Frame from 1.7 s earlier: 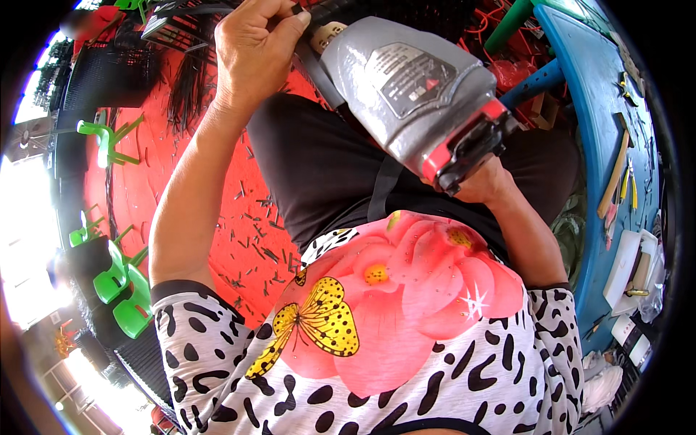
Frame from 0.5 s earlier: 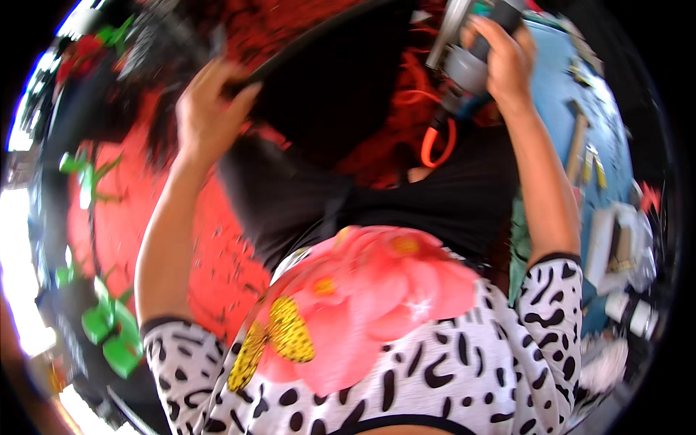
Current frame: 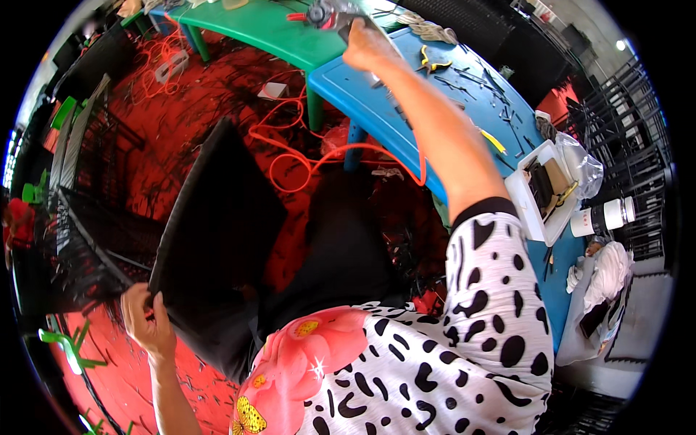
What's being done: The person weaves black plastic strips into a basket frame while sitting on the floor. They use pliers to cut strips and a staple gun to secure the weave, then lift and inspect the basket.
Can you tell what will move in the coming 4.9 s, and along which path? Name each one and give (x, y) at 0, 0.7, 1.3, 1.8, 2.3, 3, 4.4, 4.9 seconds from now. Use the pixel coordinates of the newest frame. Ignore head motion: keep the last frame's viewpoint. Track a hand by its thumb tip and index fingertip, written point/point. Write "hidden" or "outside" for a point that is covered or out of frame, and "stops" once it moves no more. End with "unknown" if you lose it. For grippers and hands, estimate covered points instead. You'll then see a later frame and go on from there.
gray pneumatic staple gun: (346, 24) (376, 76) stops
yellow-handled cutting pliers: (488, 138) (491, 152) (205, 208) (150, 276) (146, 280) (164, 264) (256, 242) (259, 239)
black woven basket frame: (196, 223) (189, 237) (178, 252) (175, 260) (174, 265) (175, 259) (190, 242) (189, 242)
left hand: (154, 294)/(149, 293) (158, 290)/(142, 278) (173, 300)/(159, 289) (176, 301)/(167, 290) (176, 300)/(167, 291) (173, 298)/(153, 287) (152, 288)/(143, 272) (161, 283)/(148, 273)
right hand: (350, 47)/(361, 28) (483, 143)/(499, 143) (268, 174)/(229, 147) (198, 229)/(163, 229) (189, 229)/(162, 235) (216, 225)/(184, 209) (288, 255)/(266, 217) (288, 253)/(269, 216)

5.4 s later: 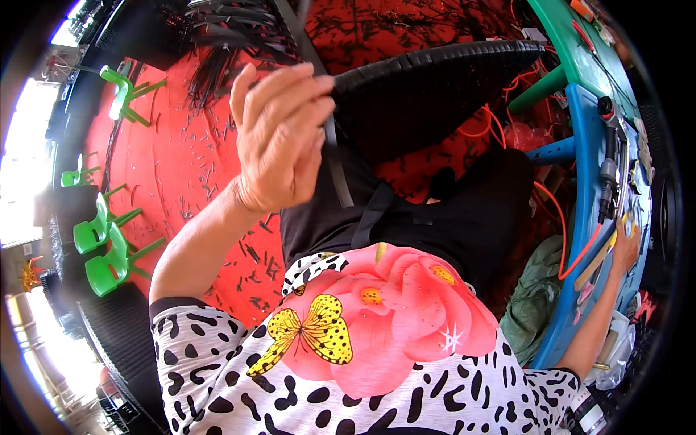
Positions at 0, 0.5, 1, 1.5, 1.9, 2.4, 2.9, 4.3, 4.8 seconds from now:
yellow-handled cutting pliers: (624, 226) (615, 261) stops
black woven basket frame: (397, 87) (397, 87) (397, 87) (397, 87) (397, 87) (376, 105) (373, 133) hidden (370, 63)
short black plastic strip: hidden (272, 99) (374, 139) (360, 87) (401, 90) (332, 42) (348, 54) hidden hidden
left hand: (312, 124)/(325, 97) (315, 129)/(311, 112) (339, 152)/(347, 134) (312, 121)/(311, 93) (308, 68)/(303, 72) (317, 61)/(307, 64) (307, 87)/(327, 38) unknown
right hand: (620, 220)/(636, 224) (568, 154)/(578, 132) (352, 116)/(337, 99) (347, 113)/(356, 102) (364, 106)/(370, 98) (340, 52)/(349, 40) (340, 63)/(351, 69) unknown

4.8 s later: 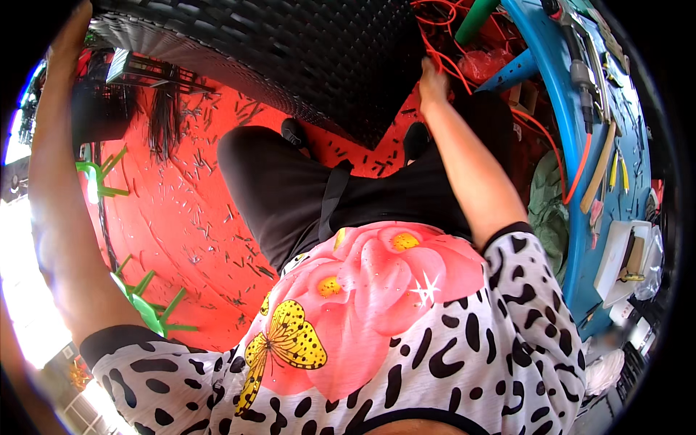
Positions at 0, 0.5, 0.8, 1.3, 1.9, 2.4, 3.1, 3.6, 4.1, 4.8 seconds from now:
black woven basket frame: (294, 54) (272, 26) (271, 6) (196, 67) (233, 35) (231, 46) (233, 53) (241, 59) (254, 64) (248, 64)
short black plastic strip: hidden hidden hidden hidden hidden (110, 227) (113, 237) (114, 243) (112, 229) (109, 239)
right hand: (425, 57)/(424, 73) (430, 67)/(422, 77) (460, 18)/(453, 19) (378, 26)/outside outside/(449, 6) outside outside outside outside outside

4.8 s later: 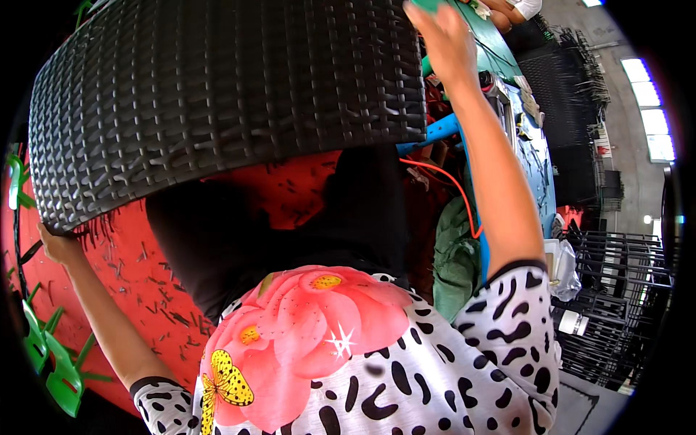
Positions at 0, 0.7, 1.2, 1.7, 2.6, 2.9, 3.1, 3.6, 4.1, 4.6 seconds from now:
black woven basket frame: (228, 92) (237, 88) (233, 79) (237, 84) (217, 90) (211, 94) (207, 101) (199, 106) (179, 110) (171, 114)
short black plastic strip: (32, 251) (35, 237) (33, 245) (34, 243) (35, 243) (38, 232) stops
left hand: (43, 223)/(46, 213) (45, 213)/(46, 203) (49, 217)/(44, 207) (46, 218)/(45, 208) (45, 215)/(53, 206) (47, 203)/(58, 200) (51, 208)/(56, 208) (52, 205)/(57, 204) (47, 206)/(61, 204) (45, 206)/(62, 205)
right hand: (401, 11)/(417, 8) (407, 76)/(406, 74) (420, 81)/(410, 88) (431, 73)/(409, 79) (332, 99)/(361, 92) (333, 94)/(364, 89) (325, 95)/(353, 81) (283, 152)/(271, 132) (238, 157)/(220, 135) (202, 165)/(186, 154)

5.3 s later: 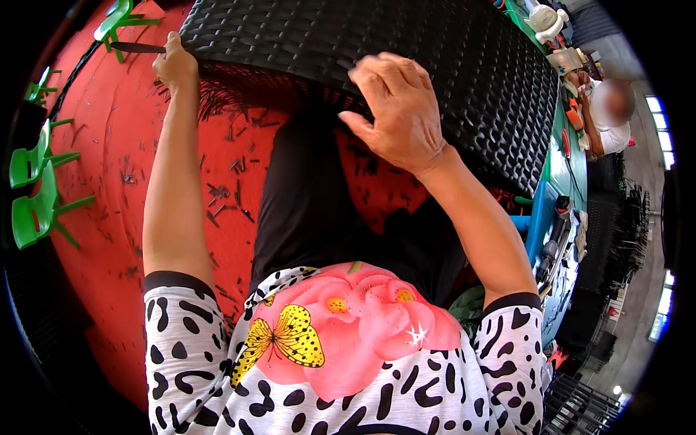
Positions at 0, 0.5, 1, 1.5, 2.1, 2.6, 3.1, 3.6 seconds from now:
black woven basket frame: (370, 60) (365, 52) (344, 40) (334, 45) (332, 30) (366, 35) (380, 38) (410, 47)
short black plastic strip: (138, 48) (142, 50) (147, 65) (146, 74) (157, 76) (147, 75) (145, 69) (126, 73)
left hand: (171, 30)/(186, 47) (171, 35)/(188, 48) (181, 43)/(200, 58) (182, 52)/(198, 70) (195, 54)/(214, 62) (195, 53)/(204, 60) (183, 51)/(196, 54) (170, 56)/(166, 54)
right hand: (352, 108)/(358, 76) (315, 14)/outside (275, 27)/outside (288, 9)/outside (239, 58)/(243, 7) (258, 45)/outside (506, 70)/(533, 69) (523, 121)/(526, 122)

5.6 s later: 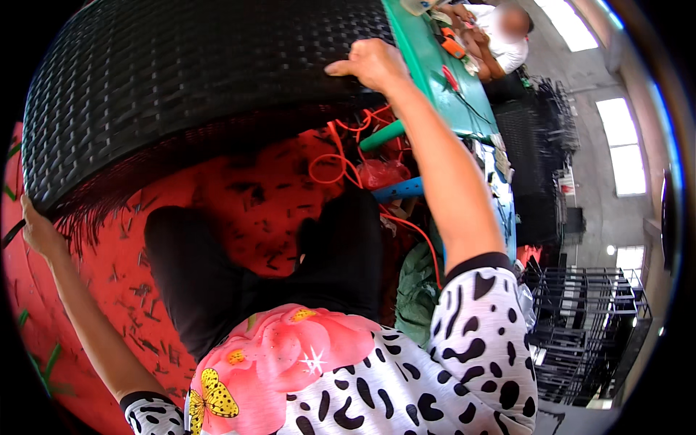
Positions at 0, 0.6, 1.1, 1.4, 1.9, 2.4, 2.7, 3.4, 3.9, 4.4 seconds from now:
black woven basket frame: (207, 82) (200, 77) (196, 84) (195, 92) (186, 86) (173, 89) (172, 82) (181, 58) (194, 61) (192, 56)
short black plastic strip: (13, 233) (14, 219) (12, 217) (13, 216) (17, 221) (19, 215) (20, 210) (23, 221) (22, 222) (20, 228)
left hand: (30, 196)/(33, 198) (29, 183)/(40, 183) (30, 178)/(42, 182) (27, 177)/(38, 179) (31, 181)/(45, 179) (33, 174)/(49, 179) (34, 171)/(50, 172) (36, 180)/(52, 176) (35, 182)/(54, 183) (33, 187)/(50, 185)
right hand: (325, 74)/(354, 67) (310, 58)/(345, 59) (286, 62)/(324, 52) (279, 66)/(321, 53) (239, 66)/(276, 48) (212, 73)/(255, 54) (203, 68)/(246, 47) (164, 83)/(199, 57) (291, 86)/(326, 47) (255, 109)/(291, 54)

